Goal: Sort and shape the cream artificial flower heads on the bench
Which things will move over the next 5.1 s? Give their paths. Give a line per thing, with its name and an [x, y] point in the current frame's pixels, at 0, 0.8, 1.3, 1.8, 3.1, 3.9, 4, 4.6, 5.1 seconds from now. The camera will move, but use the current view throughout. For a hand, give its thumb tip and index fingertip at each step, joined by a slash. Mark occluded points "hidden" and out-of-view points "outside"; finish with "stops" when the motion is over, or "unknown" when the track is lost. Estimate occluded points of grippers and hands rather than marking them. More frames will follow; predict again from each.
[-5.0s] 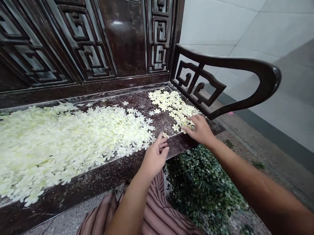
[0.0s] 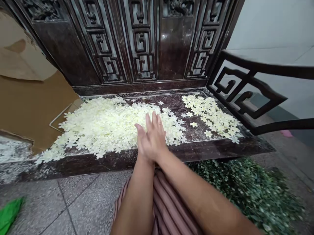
small stack of cream flower heads: hidden hidden hidden hidden [157, 132] [169, 131] stops

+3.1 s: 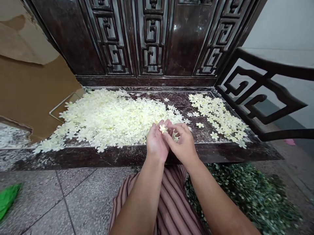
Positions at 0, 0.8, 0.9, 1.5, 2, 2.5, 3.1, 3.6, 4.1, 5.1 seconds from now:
small stack of cream flower heads: [163, 129] [177, 129] [177, 130] [176, 130] [176, 131] [177, 131] [179, 132] [184, 130] [182, 130] [175, 128]
left hand: [155, 123]/[164, 120] [177, 128]/[175, 126] [177, 128]/[176, 127] [176, 127]/[173, 128] [176, 127]/[173, 130] [177, 127]/[173, 130] [178, 129]/[175, 129] [185, 133]/[182, 131] [182, 133]/[181, 131] [174, 127]/[172, 126]
right hand: [166, 132]/[166, 128] [180, 131]/[178, 131] [181, 131]/[179, 131] [178, 137]/[179, 136] [178, 137]/[179, 136] [178, 136]/[179, 136] [180, 137]/[181, 138] [184, 135]/[185, 136] [180, 134]/[182, 136] [179, 128]/[180, 128]

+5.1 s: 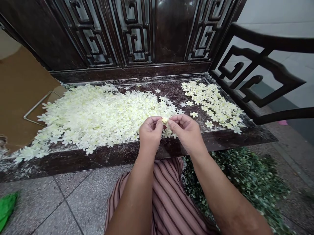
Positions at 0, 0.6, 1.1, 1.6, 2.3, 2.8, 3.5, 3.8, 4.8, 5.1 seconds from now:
small stack of cream flower heads: [165, 120] [170, 121] [171, 123] [172, 122] [173, 121] [173, 121] [171, 122] [170, 123] [159, 123] [164, 122]
left hand: [164, 119]/[162, 119] [170, 122]/[170, 119] [172, 123]/[170, 121] [174, 126]/[171, 122] [176, 126]/[172, 121] [175, 126]/[172, 121] [172, 123]/[170, 122] [170, 124]/[170, 125] [160, 120]/[158, 122] [165, 122]/[163, 124]
right hand: [169, 120]/[171, 120] [174, 123]/[173, 122] [172, 124]/[172, 124] [173, 123]/[173, 124] [175, 121]/[175, 124] [175, 121]/[175, 124] [173, 128]/[172, 127] [170, 127]/[170, 129] [176, 116]/[178, 117] [165, 125]/[165, 123]

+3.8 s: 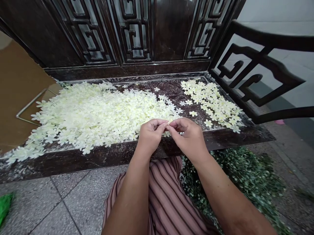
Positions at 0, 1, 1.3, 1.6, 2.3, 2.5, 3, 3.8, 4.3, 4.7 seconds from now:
small stack of cream flower heads: [169, 122] [157, 122] [163, 122] stops
left hand: [169, 124]/[169, 124] [159, 120]/[157, 122] [164, 121]/[162, 124] [165, 122]/[164, 124] [164, 121]/[164, 125] [166, 121]/[164, 124] [164, 122]/[164, 124] [162, 121]/[162, 124] [163, 120]/[163, 123] [165, 122]/[163, 123]
right hand: [169, 127]/[169, 128] [175, 115]/[178, 116] [164, 124]/[164, 122] [166, 123]/[167, 122] [166, 123]/[166, 122] [163, 124]/[167, 122] [164, 123]/[167, 127] [164, 123]/[164, 123] stops

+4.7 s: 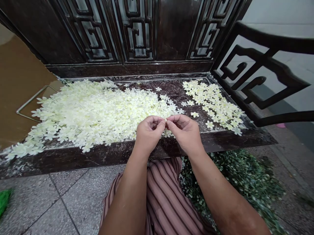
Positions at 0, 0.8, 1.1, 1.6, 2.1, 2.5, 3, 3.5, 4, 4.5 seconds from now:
left hand: [167, 122]/[165, 123] [167, 121]/[166, 123] [168, 122]/[167, 123] [169, 119]/[169, 116] [168, 118]/[171, 116] [168, 120]/[168, 115] [171, 122]/[169, 121] stops

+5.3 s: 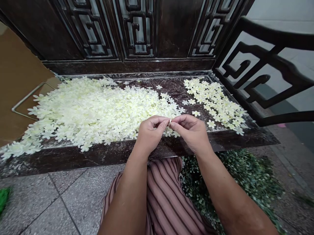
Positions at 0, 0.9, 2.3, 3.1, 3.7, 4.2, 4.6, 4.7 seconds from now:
small stack of cream flower heads: [170, 121] [170, 121] [165, 120] [166, 121] [166, 121] [169, 120] [164, 119] [163, 117]
left hand: [169, 121]/[172, 122] [171, 123]/[172, 123] [164, 118]/[163, 119] [167, 120]/[167, 119] [168, 121]/[167, 121] [174, 124]/[170, 121] [163, 118]/[164, 119] [163, 117]/[163, 118]
right hand: [169, 126]/[172, 124] [171, 124]/[172, 125] [166, 120]/[169, 125] [166, 125]/[165, 126] [165, 125]/[166, 126] [169, 125]/[170, 127] [175, 116]/[177, 118] [177, 113]/[179, 115]

